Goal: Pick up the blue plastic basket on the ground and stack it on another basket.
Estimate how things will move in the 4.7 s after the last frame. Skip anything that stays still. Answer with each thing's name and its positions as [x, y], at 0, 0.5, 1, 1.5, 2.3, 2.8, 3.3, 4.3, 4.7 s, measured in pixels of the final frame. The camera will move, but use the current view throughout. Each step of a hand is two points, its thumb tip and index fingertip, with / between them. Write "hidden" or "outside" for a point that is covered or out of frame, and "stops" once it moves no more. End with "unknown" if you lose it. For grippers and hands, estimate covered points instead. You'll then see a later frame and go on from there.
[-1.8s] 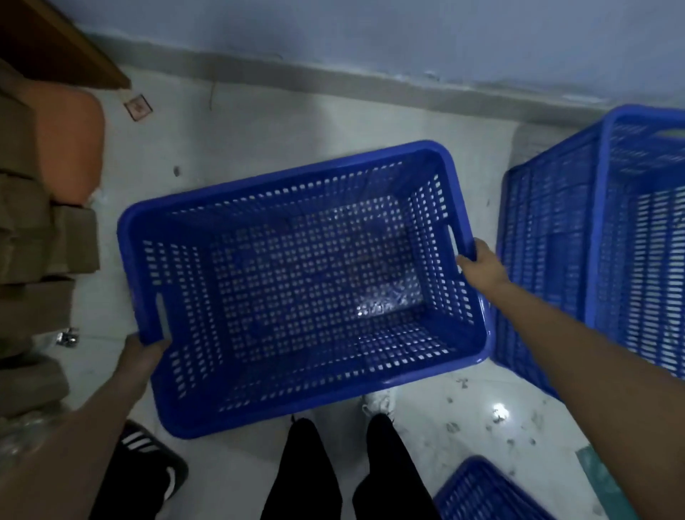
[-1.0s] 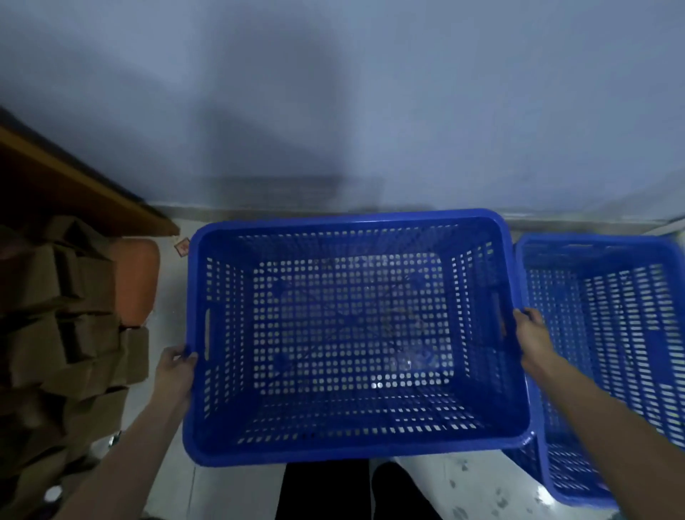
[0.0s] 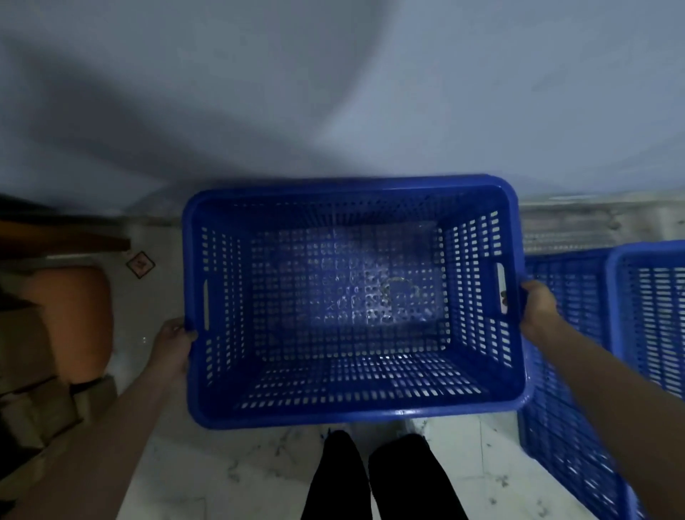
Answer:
blue plastic basket: [353, 298] [353, 296] [359, 274] stops
blue plastic basket: [615, 359] [615, 359] [615, 359] [615, 359] [615, 359] [626, 362] [629, 369] outside outside
left hand: [199, 332]/[194, 319] [213, 327]/[218, 316] [277, 275]/[275, 274] [617, 304]/[603, 325] outside [618, 368]/[591, 365] [624, 376]/[594, 365] outside outside
right hand: [522, 287]/[509, 288] [512, 285]/[498, 289] [575, 288]/[569, 287] outside outside outside outside unknown

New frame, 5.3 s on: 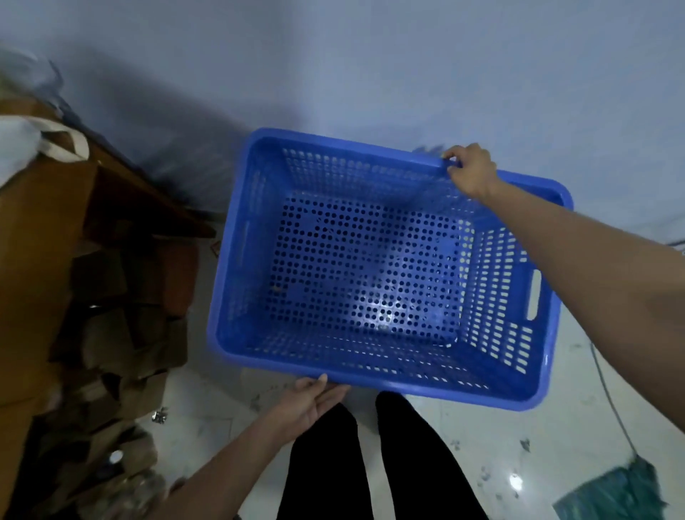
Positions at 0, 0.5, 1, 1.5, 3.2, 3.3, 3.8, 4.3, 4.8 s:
blue plastic basket: [380, 268] [370, 249] [374, 247] [377, 253] [386, 241] [387, 249] [378, 253] [376, 250] [373, 256]
left hand: [329, 376]/[342, 375] [327, 340]/[338, 337] [249, 315]/[251, 320] [225, 298]/[213, 298] [224, 284]/[209, 275] [228, 292]/[221, 288] [240, 242]/[227, 252] [240, 248]/[226, 258] [258, 166]/[233, 165]
right hand: [453, 166]/[445, 160] [421, 170]/[415, 153] [509, 317]/[527, 312] [511, 316]/[523, 313] [519, 303]/[533, 298] [520, 305]/[534, 301] [510, 260]/[523, 268] [508, 265]/[523, 272] [499, 186]/[520, 175]

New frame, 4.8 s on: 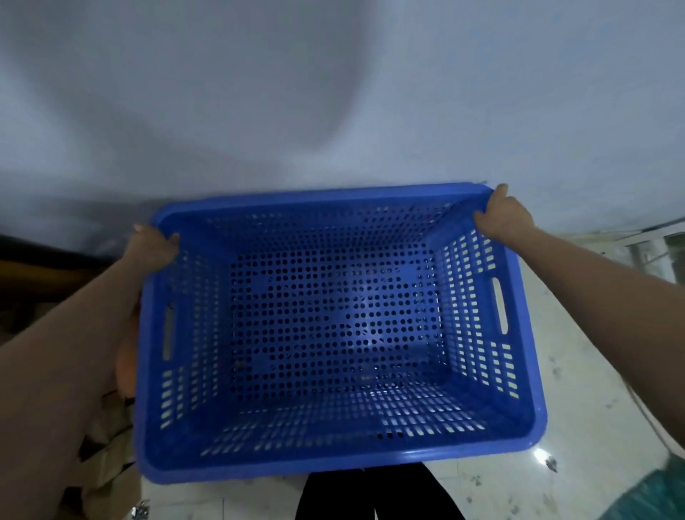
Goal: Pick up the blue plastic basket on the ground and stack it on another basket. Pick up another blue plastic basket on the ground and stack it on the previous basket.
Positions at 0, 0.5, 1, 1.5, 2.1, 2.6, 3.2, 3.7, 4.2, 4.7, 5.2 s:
blue plastic basket: [337, 327] [337, 325] [337, 330] [333, 341] [334, 336] [337, 333] [348, 357] stops
left hand: [173, 236]/[143, 239] [173, 248]/[139, 234] [163, 433]/[140, 423] [218, 425]/[199, 402] [258, 432]/[252, 417] [227, 430]/[229, 411] [359, 381]/[341, 349] outside outside outside outside
right hand: [479, 212]/[503, 192] [473, 217]/[488, 188] [520, 384]/[530, 391] [454, 391]/[481, 376] [418, 412]/[427, 414] [470, 406]/[480, 422] [611, 509]/[618, 478] outside outside outside outside

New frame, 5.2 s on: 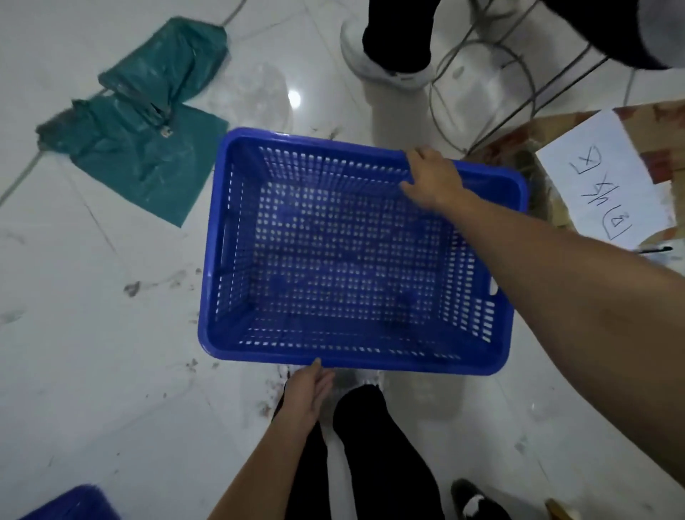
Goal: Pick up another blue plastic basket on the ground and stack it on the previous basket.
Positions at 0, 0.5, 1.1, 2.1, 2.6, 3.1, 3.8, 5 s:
blue plastic basket: [356, 253] [363, 249] [322, 220] hidden hidden hidden outside outside
left hand: [322, 360]/[327, 362] [316, 363]/[316, 358] outside/[203, 495] unknown
right hand: [402, 181]/[408, 151] [404, 141]/[393, 126] outside unknown

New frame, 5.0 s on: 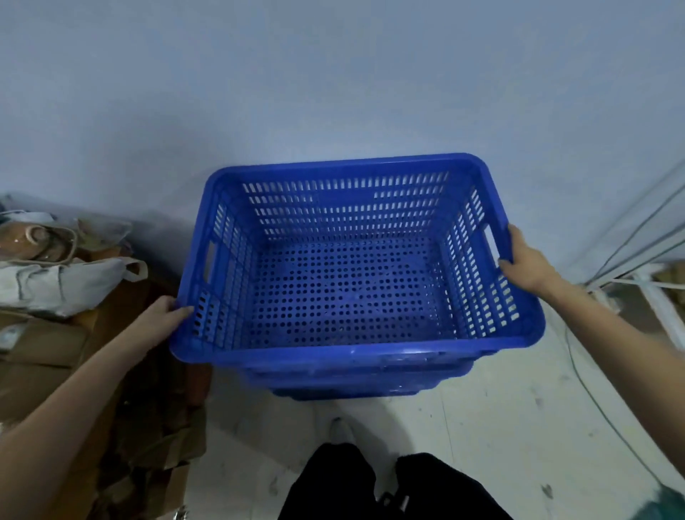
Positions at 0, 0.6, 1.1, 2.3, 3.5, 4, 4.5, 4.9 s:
blue plastic basket: [351, 268] [359, 270] [351, 274] stops
left hand: [191, 309]/[180, 309] [181, 332]/[167, 337] [185, 337]/[170, 332] [197, 292]/[185, 302] [212, 218]/[194, 226] [211, 215]/[198, 229] [239, 204]/[208, 187] [248, 207]/[212, 182]
right hand: [503, 262]/[510, 230] [509, 279]/[521, 276] [511, 285]/[524, 279] [511, 275]/[527, 276] [480, 203]/[496, 204] [480, 201]/[491, 201] [442, 187]/[455, 161] [432, 197]/[451, 164]

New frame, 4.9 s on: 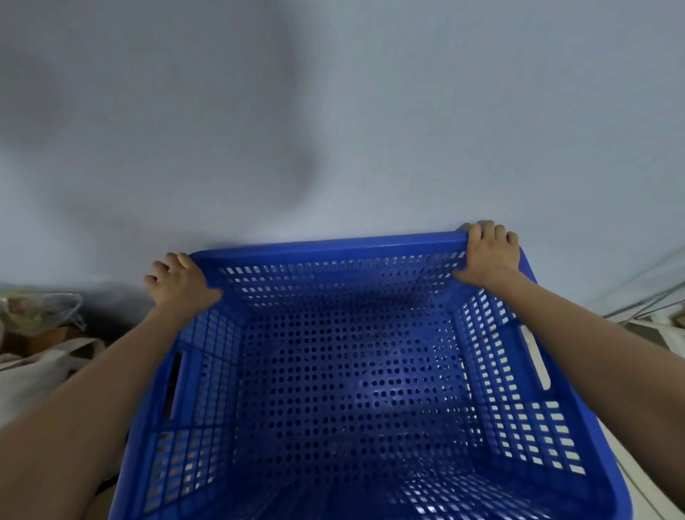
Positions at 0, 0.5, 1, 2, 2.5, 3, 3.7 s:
blue plastic basket: [353, 386] [351, 381] [362, 396] [350, 419] [354, 434] [356, 424] [364, 423]
left hand: [225, 292]/[178, 262] [337, 296]/[324, 237] [172, 372]/[153, 326] [174, 454]/[139, 410] [219, 475]/[191, 448] [231, 479]/[218, 493] [186, 487]/outside
right hand: [453, 276]/[476, 235] [379, 280]/[378, 232] [523, 323]/[530, 276] [578, 452]/[597, 412] [518, 451]/[554, 432] [500, 474]/[524, 504] [508, 480]/[540, 513]

